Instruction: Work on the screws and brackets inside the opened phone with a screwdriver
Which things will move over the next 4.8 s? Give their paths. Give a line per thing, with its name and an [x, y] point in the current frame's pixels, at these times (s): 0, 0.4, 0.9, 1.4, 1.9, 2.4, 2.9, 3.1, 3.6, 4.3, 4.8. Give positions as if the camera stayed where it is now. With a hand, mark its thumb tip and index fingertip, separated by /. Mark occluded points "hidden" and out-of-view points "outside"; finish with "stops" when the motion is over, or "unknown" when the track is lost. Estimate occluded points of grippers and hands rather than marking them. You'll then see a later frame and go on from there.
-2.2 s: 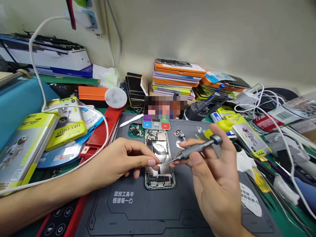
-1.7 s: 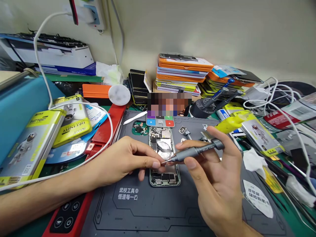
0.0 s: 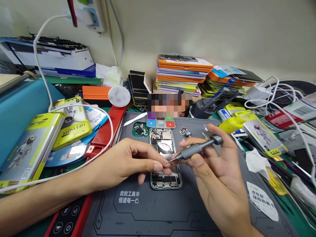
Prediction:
gray precision screwdriver: [195, 150] [196, 150] [199, 151] [196, 150] [196, 150] [195, 150] [194, 150] [193, 148] [188, 170] [171, 180] [161, 184]
left hand: [169, 166]/[173, 170] [168, 163]/[171, 169] [168, 164]/[171, 169] [168, 164]/[172, 170] [169, 166]/[173, 171] [168, 166]/[175, 169] [169, 165]/[174, 171] [168, 165]/[173, 168] [154, 130]/[158, 144] [153, 134]/[157, 148] [154, 131]/[154, 150]
right hand: [198, 151]/[209, 127] [198, 152]/[211, 126] [199, 154]/[216, 129] [199, 152]/[212, 127] [198, 151]/[210, 127] [199, 152]/[209, 126] [198, 150]/[208, 127] [199, 148]/[205, 125] [181, 180]/[202, 146] [170, 188]/[172, 166] [181, 198]/[164, 170]

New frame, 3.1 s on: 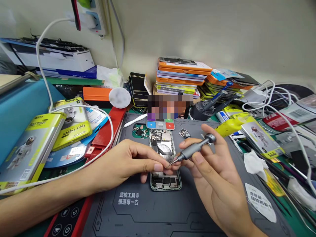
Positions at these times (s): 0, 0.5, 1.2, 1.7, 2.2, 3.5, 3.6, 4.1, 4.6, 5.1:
gray precision screwdriver: [193, 149] [188, 171] [171, 181] [161, 185] [165, 192] [164, 190] [164, 190] [163, 190] [208, 155] [193, 153]
left hand: [168, 166]/[173, 169] [154, 132]/[158, 146] [153, 135]/[157, 150] [154, 133]/[154, 151] [154, 138]/[140, 159] [162, 145]/[162, 156] [160, 140]/[159, 156] [150, 137]/[137, 157] [165, 157]/[163, 167] [167, 169]/[168, 173]
right hand: [198, 149]/[204, 127] [181, 181]/[201, 148] [170, 189]/[172, 167] [181, 198]/[164, 171] [179, 201]/[162, 181] [168, 193]/[158, 181] [168, 192]/[157, 179] [163, 199]/[155, 181] [203, 162]/[230, 133] [196, 156]/[208, 129]

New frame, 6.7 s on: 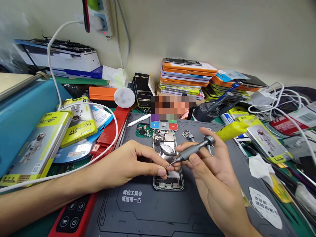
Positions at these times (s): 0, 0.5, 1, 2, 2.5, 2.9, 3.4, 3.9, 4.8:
gray precision screwdriver: [191, 151] [192, 150] [192, 151] [191, 151] [190, 150] [189, 149] [189, 163] [185, 178] [174, 183]
left hand: [173, 174]/[176, 172] [174, 173]/[178, 174] [172, 172]/[175, 177] [173, 176]/[178, 175] [173, 175]/[177, 174] [171, 173]/[175, 173] [159, 143]/[158, 154] [158, 146]/[159, 156] [159, 148]/[159, 158]
right hand: [195, 151]/[202, 129] [196, 151]/[202, 130] [196, 152]/[202, 130] [195, 150]/[200, 129] [194, 150]/[199, 128] [194, 147]/[198, 127] [192, 162]/[201, 135] [179, 186]/[186, 165] [193, 196]/[176, 170]

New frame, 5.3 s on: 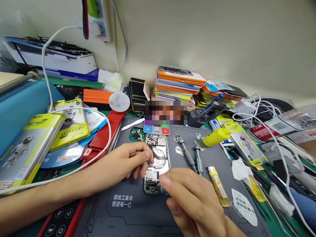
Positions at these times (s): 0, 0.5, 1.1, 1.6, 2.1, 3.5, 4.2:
gray precision screwdriver: [162, 189] [162, 193] [163, 190] [162, 190] [163, 189] [156, 184] [181, 166]
left hand: [155, 153]/[151, 163] [147, 134]/[153, 165] [149, 137]/[153, 166] [148, 137]/[150, 166] [149, 137]/[151, 165] [151, 145]/[150, 169] [156, 178]/[160, 180]
right hand: [177, 199]/[159, 182] [173, 199]/[157, 185] [170, 193]/[158, 181] [168, 196]/[156, 185] [169, 192]/[159, 179] [165, 198]/[158, 175] [179, 173]/[193, 146]

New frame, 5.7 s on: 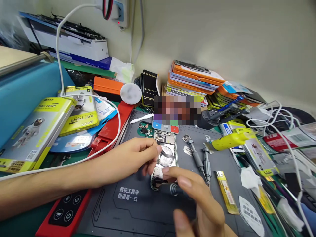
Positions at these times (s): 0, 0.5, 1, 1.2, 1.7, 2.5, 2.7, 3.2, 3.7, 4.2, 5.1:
gray precision screwdriver: [172, 188] [187, 185] [202, 171] [205, 171] [178, 179] [188, 173] [180, 174] [184, 169] [177, 176] [174, 188] [179, 170]
left hand: [165, 150]/[154, 166] [172, 169]/[165, 177] [168, 178]/[167, 183] [167, 173]/[166, 179] [168, 154]/[160, 168] [166, 161]/[164, 170] [167, 151]/[160, 162] [171, 156]/[161, 170] [169, 155]/[161, 168] [170, 154]/[162, 168] [172, 152]/[162, 168]
right hand: [179, 205]/[181, 183] [182, 190]/[203, 168] [194, 177]/[221, 155] [197, 178]/[227, 154] [174, 190]/[185, 162] [184, 181]/[197, 155] [178, 183]/[186, 155] [184, 175]/[192, 150] [176, 186]/[182, 160] [174, 195]/[175, 176] [178, 180]/[184, 152]

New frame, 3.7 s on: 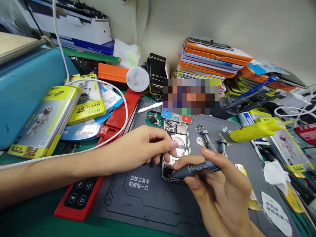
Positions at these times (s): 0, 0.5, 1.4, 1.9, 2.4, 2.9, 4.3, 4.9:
gray precision screwdriver: [194, 169] [191, 181] [196, 162] [196, 173] [206, 178] [227, 164] [202, 171] [196, 180]
left hand: [183, 146]/[173, 159] [185, 145]/[175, 159] [188, 142]/[175, 160] [184, 146]/[175, 160] [183, 151]/[176, 163] [185, 173]/[181, 178] [180, 146]/[178, 150] [183, 138]/[178, 147]
right hand: [190, 179]/[202, 152] [189, 188]/[195, 170] [193, 172]/[203, 142] [191, 180]/[203, 154] [197, 178]/[212, 154] [228, 170]/[263, 142] [195, 180]/[213, 156] [191, 182]/[202, 166]

